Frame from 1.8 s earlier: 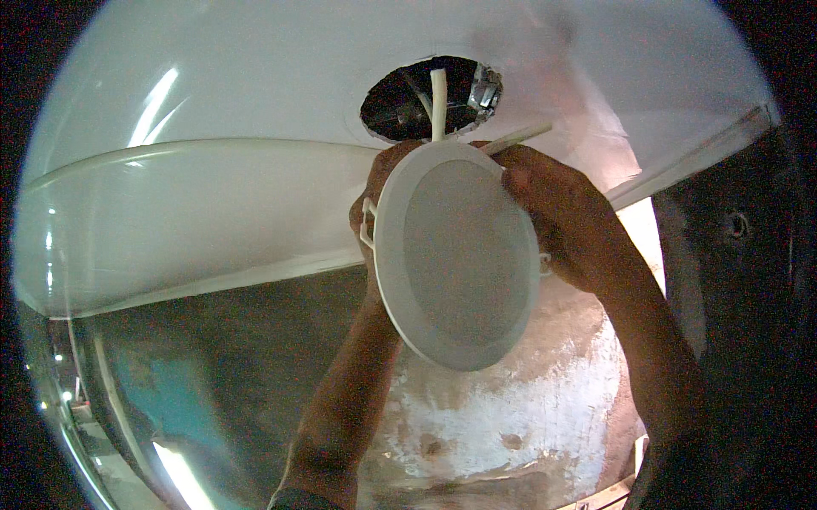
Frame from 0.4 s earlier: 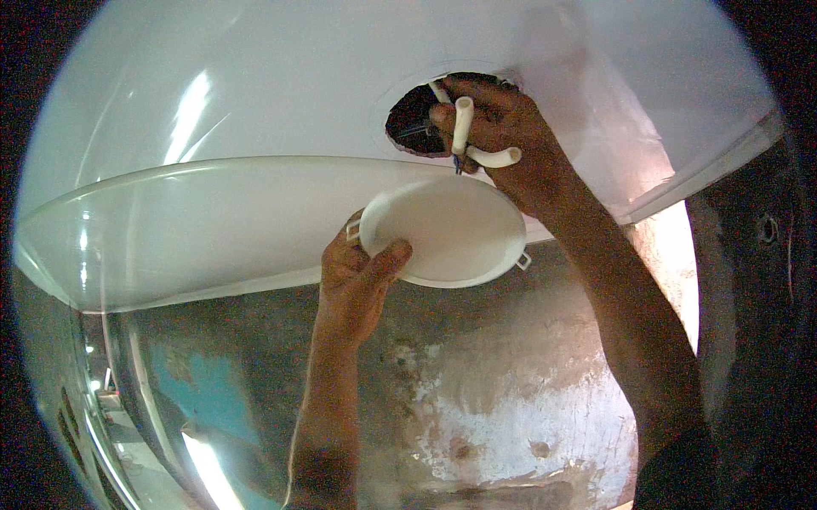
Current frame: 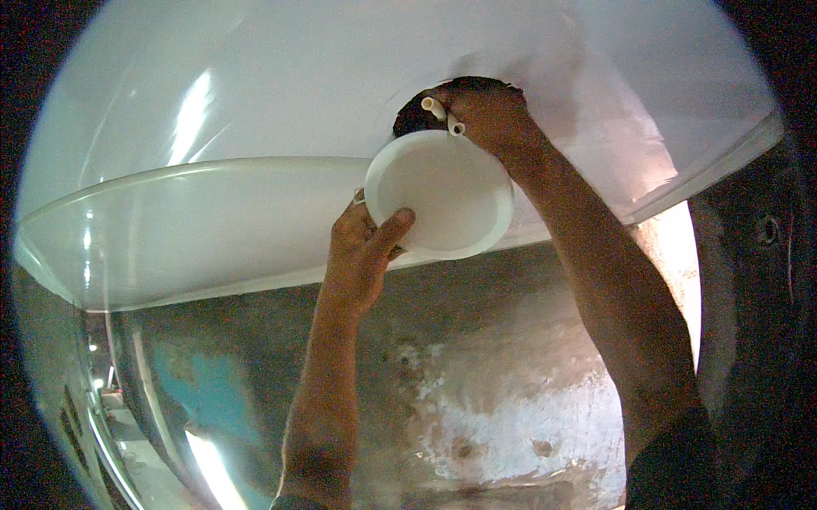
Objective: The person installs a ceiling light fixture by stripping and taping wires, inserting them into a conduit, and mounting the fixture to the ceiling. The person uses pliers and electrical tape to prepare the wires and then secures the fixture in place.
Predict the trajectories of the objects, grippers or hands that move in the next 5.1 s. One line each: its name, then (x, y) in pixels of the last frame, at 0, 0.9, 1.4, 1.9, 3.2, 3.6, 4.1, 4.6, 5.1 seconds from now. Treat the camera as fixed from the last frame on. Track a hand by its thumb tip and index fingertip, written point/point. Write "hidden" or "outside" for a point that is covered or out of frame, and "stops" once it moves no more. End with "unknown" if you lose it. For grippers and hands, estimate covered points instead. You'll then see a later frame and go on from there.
round white ceiling light fixture: (439, 195) (472, 207) (526, 222) (512, 202) (496, 206) (522, 167) (536, 169) (541, 158) (541, 152)
wire bundle with white sleeves: (442, 115) (458, 116) (458, 116) (507, 140) (470, 124) (453, 114) (471, 100) (477, 96) (478, 88)
left hand: (410, 208)/(401, 195) (438, 223)/(431, 199) (399, 197)/(413, 162) (437, 142)/(449, 109) (482, 149)/(472, 164) (445, 99)/(461, 111) (460, 132)/(465, 114) (454, 99)/(458, 89) (468, 99)/(484, 94)
right hand: (428, 120)/(414, 106) (487, 162)/(475, 139) (571, 223)/(534, 198) (576, 208)/(528, 176) (540, 219)/(503, 173) (552, 192)/(537, 140) (576, 196)/(561, 139) (559, 182)/(559, 127) (552, 170)/(561, 107)

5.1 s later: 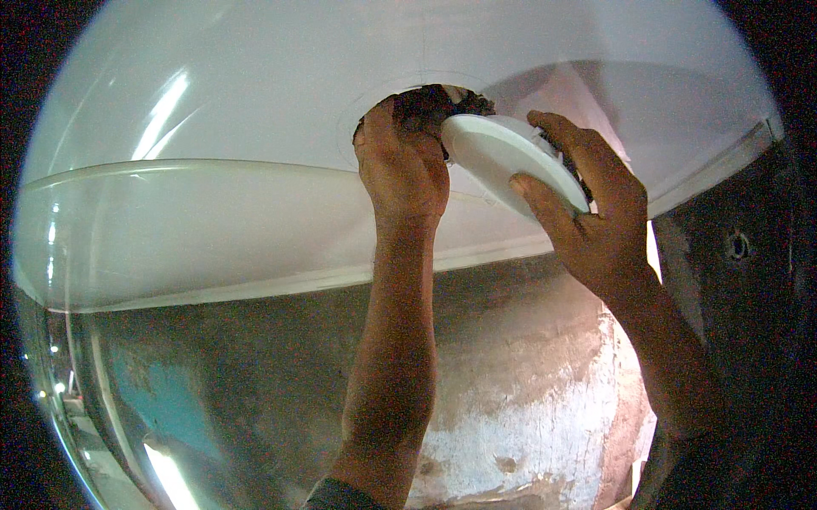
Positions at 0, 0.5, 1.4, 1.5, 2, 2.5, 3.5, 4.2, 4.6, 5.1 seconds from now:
round white ceiling light fixture: (513, 166) (518, 173) (447, 146) (450, 144) (434, 150) (432, 154) (422, 142) (430, 165) (430, 170) (438, 183)
wire bundle with white sleeves: (452, 98) (457, 98) hidden hidden hidden (391, 115) stops
left hand: (440, 108)/(457, 105) (438, 111)/(423, 100) (384, 163)/(368, 134) (386, 165)/(372, 137) (376, 168)/(348, 136) (360, 169)/(349, 157) (353, 153)/(347, 156) (372, 185)/(365, 167) (374, 186)/(391, 148) (379, 197)/(406, 146)
right hand: (524, 184)/(537, 121) (533, 178)/(546, 121) (477, 178)/(475, 119) (482, 174)/(478, 118) (473, 177)/(455, 127) (457, 177)/(434, 115) (433, 88)/(449, 105) (432, 102)/(474, 130) (424, 105)/(470, 119) (442, 147)/(456, 121)

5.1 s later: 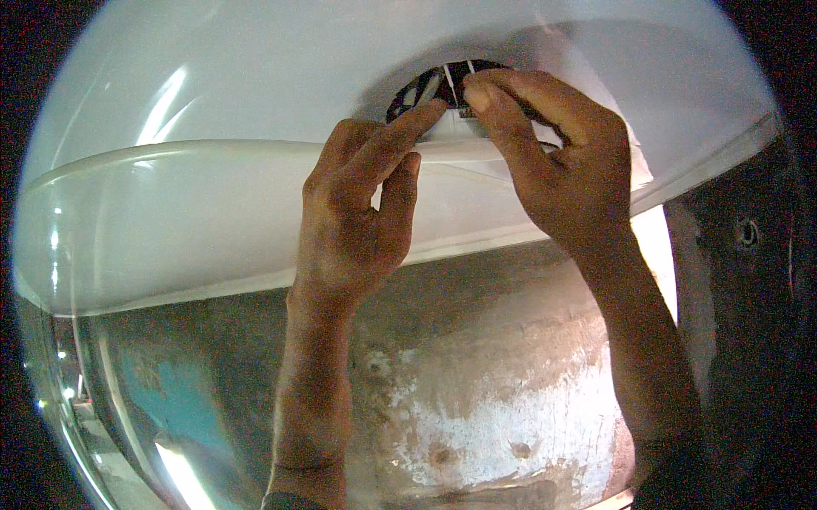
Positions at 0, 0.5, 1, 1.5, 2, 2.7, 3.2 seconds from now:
round white ceiling light fixture: (460, 140) (442, 121) (450, 114) (449, 108) (449, 108) (487, 76) hidden
left hand: (401, 159)/(428, 107) (412, 142)/(406, 99) (389, 132)/(377, 117) (380, 125)/(366, 124) (381, 146)/(373, 111) (403, 121)/(406, 73) (380, 439)/(358, 420)
right hand: (465, 103)/(475, 82) (451, 123)/(453, 79) (531, 110)/(535, 85) (530, 109)/(539, 109) (522, 112)/(527, 107) (567, 94)/(571, 86) (720, 272)/(722, 269)

